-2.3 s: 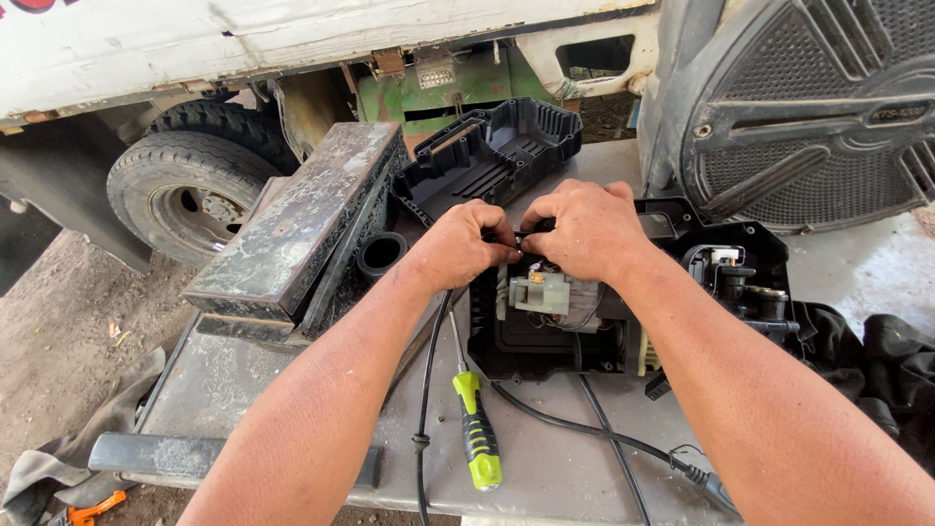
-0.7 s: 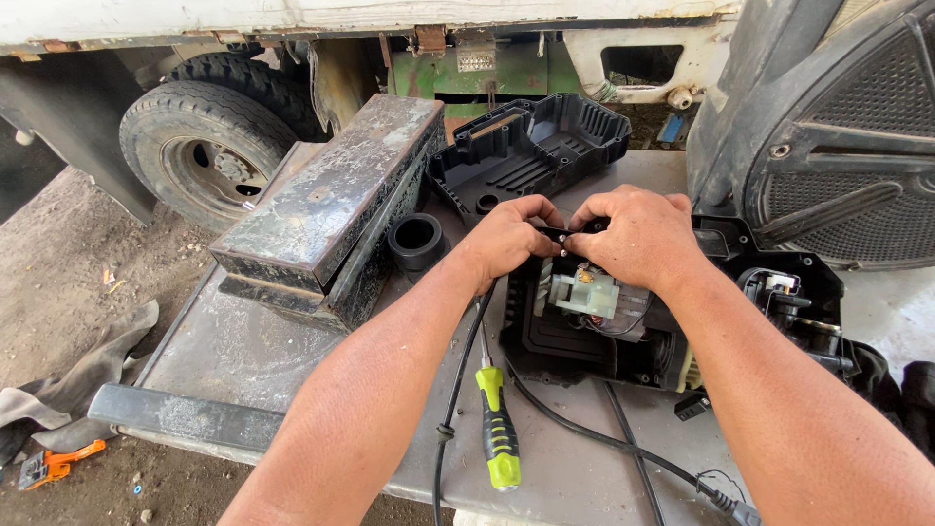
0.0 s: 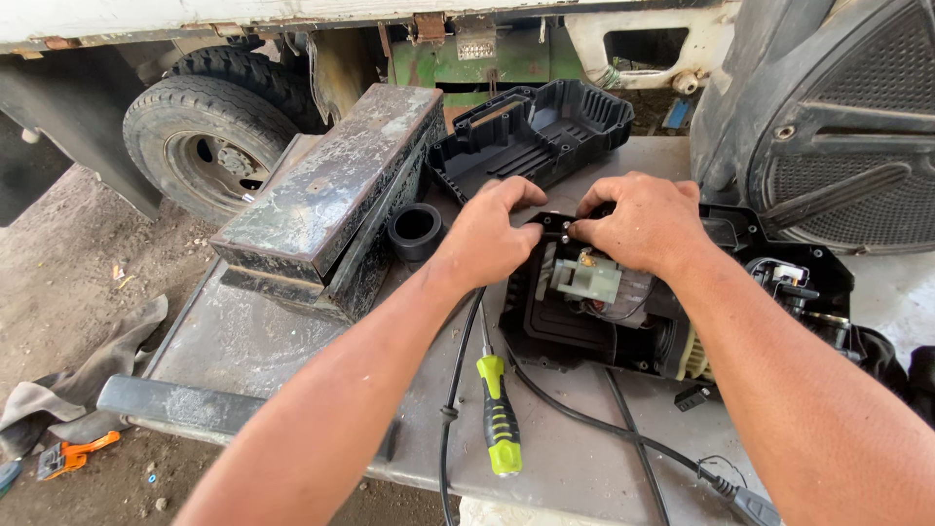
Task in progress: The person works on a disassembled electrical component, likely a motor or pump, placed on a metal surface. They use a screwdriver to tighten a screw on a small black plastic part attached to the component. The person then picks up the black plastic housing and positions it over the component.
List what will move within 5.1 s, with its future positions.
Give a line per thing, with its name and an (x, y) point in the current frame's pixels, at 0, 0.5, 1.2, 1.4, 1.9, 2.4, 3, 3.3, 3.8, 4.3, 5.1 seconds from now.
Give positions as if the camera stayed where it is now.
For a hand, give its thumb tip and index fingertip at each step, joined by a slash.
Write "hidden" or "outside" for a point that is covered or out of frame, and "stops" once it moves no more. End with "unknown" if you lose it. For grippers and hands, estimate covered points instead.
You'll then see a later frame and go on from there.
green and black screwdriver: (495, 394) (495, 394) (495, 394) (504, 383) (548, 301) (536, 190) (547, 205) (551, 200) (551, 209) (550, 208) (585, 170)
left hand: (535, 227)/(539, 198) (499, 286)/(507, 272) (485, 442)/(515, 425) (495, 449)/(509, 445) (547, 363)/(563, 331) (552, 220)/(540, 151) (573, 237)/(573, 165) (577, 238)/(573, 166) (579, 249)/(576, 175) (577, 248)/(573, 180) (637, 208)/(565, 178)

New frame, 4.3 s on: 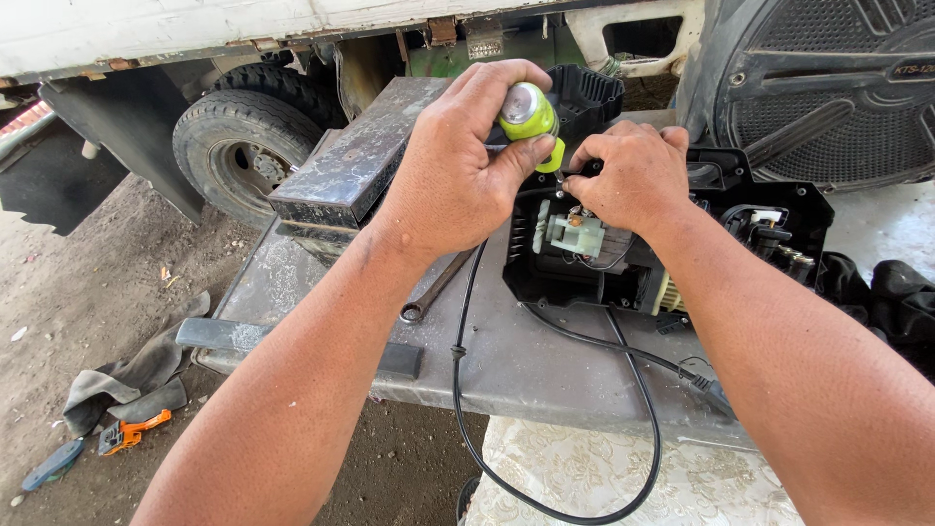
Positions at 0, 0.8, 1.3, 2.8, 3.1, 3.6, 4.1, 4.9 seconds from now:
green and black screwdriver: (538, 134) (565, 102) (560, 136) (553, 120) (553, 116) (562, 134) (567, 145) (553, 141)
left hand: (551, 142)/(543, 81) (595, 105)/(541, 90) (584, 81)/(541, 49) (590, 92)/(535, 52) (562, 107)/(541, 40) (578, 93)/(571, 14) (583, 123)/(570, 33) (541, 117)/(573, 56)
right hand: (569, 192)/(576, 180) (569, 186)/(584, 170) (569, 190)/(577, 180) (559, 210)/(576, 180) stops

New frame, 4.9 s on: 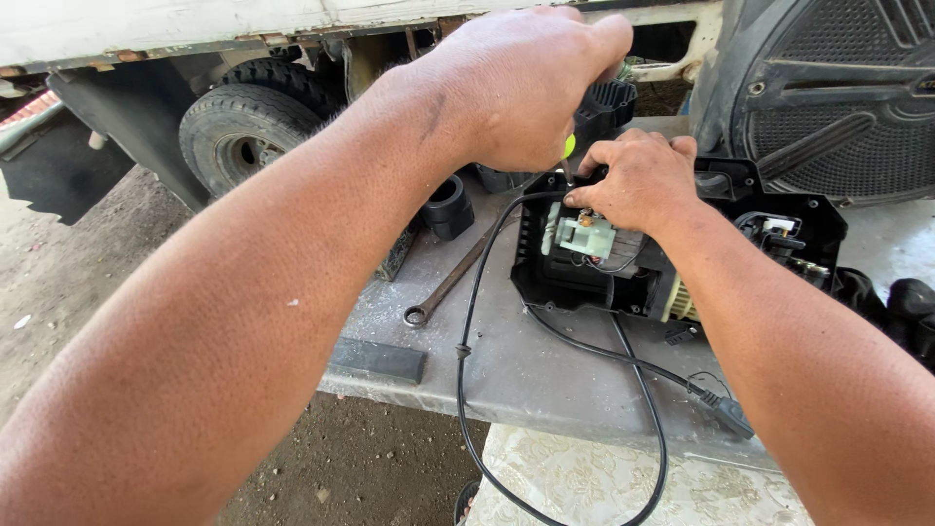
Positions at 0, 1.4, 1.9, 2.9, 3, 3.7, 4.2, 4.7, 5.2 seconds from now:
green and black screwdriver: (568, 143) (559, 145) (564, 151) (573, 166) (554, 148) (555, 141) (569, 169) (565, 152) (562, 134)
left hand: (556, 119)/(593, 55) (550, 130)/(548, 70) (575, 144)/(546, 120) (548, 137)/(536, 121) (557, 116)/(534, 110) (543, 113)/(521, 132) (540, 149)/(526, 142) (551, 165)/(542, 141) (554, 109)/(531, 130)

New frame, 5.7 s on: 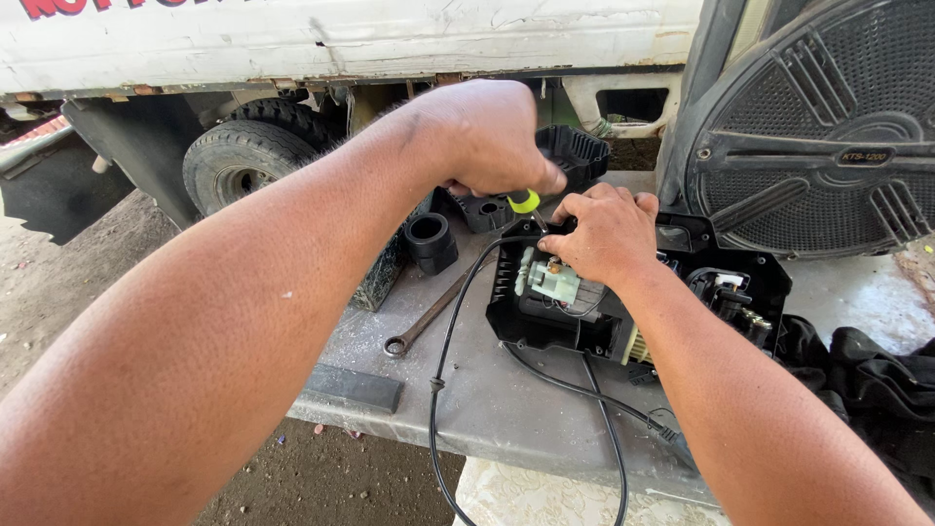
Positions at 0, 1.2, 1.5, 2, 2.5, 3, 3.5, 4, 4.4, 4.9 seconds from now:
green and black screwdriver: (522, 197) (516, 194) (503, 216) (504, 226) (516, 225) (525, 228) (535, 237) (536, 221) (535, 234) (545, 185)
left hand: (537, 184)/(493, 186) (495, 181)/(489, 170) (488, 209)/(476, 193) (479, 214)/(480, 198) (490, 204)/(495, 192) (496, 208)/(497, 196) (576, 174)/(537, 166) (560, 190)/(525, 148) (556, 192)/(557, 123) (562, 198)/(544, 126)

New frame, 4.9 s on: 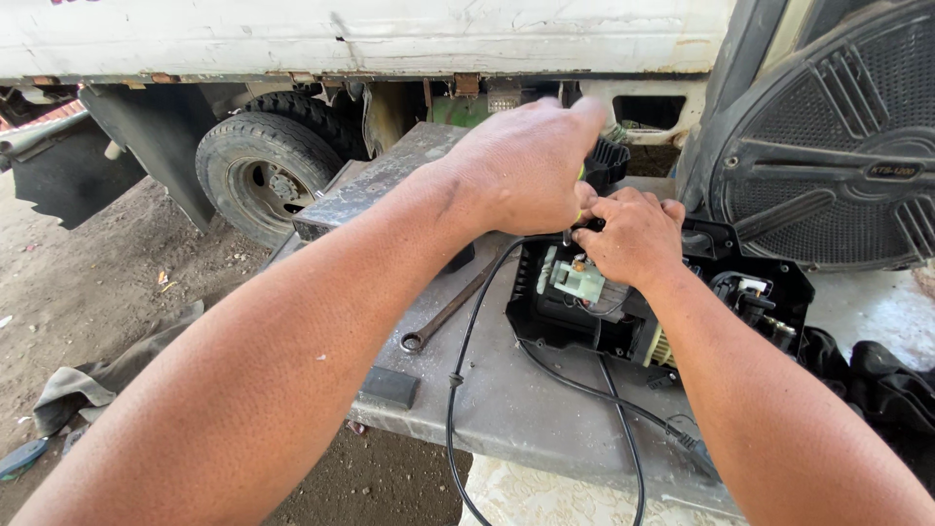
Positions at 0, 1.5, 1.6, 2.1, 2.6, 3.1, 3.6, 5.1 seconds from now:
green and black screwdriver: (580, 183) hidden hidden hidden (561, 215) (581, 164) hidden hidden
left hand: (597, 196)/(582, 124) (587, 200)/(579, 137) (602, 183)/(563, 169) (597, 187)/(573, 148) (585, 174)/(557, 139) (624, 147)/(577, 133) (617, 167)/(576, 148) (599, 165)/(572, 140)

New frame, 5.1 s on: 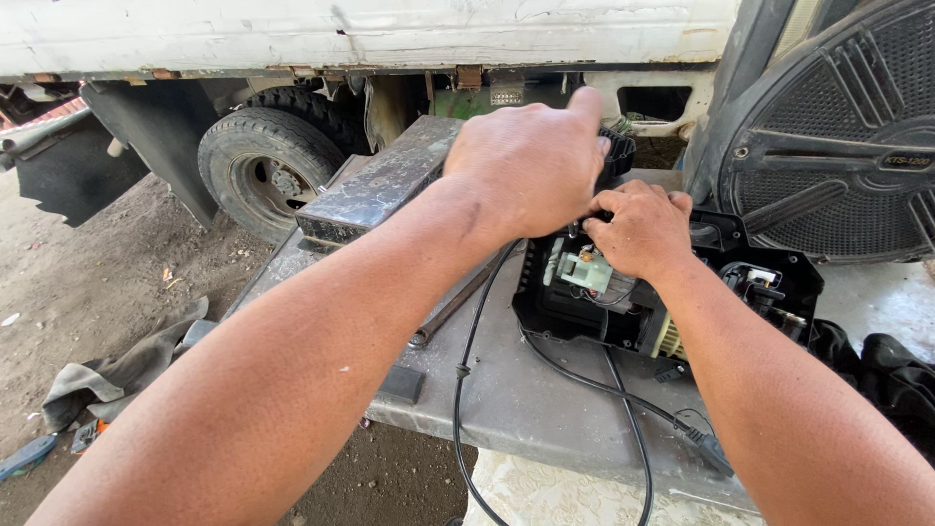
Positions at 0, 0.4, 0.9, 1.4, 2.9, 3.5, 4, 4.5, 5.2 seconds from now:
green and black screwdriver: hidden (572, 209) (567, 219) (576, 210) hidden (577, 209) (578, 199) (572, 205) (519, 131)
left hand: (605, 155)/(577, 130) (606, 144)/(572, 116) (603, 169)/(578, 128) (616, 162)/(556, 155) (563, 210)/(577, 169) (603, 168)/(581, 166) (636, 121)/(582, 156) (619, 157)/(568, 156) (506, 97)/(481, 97)

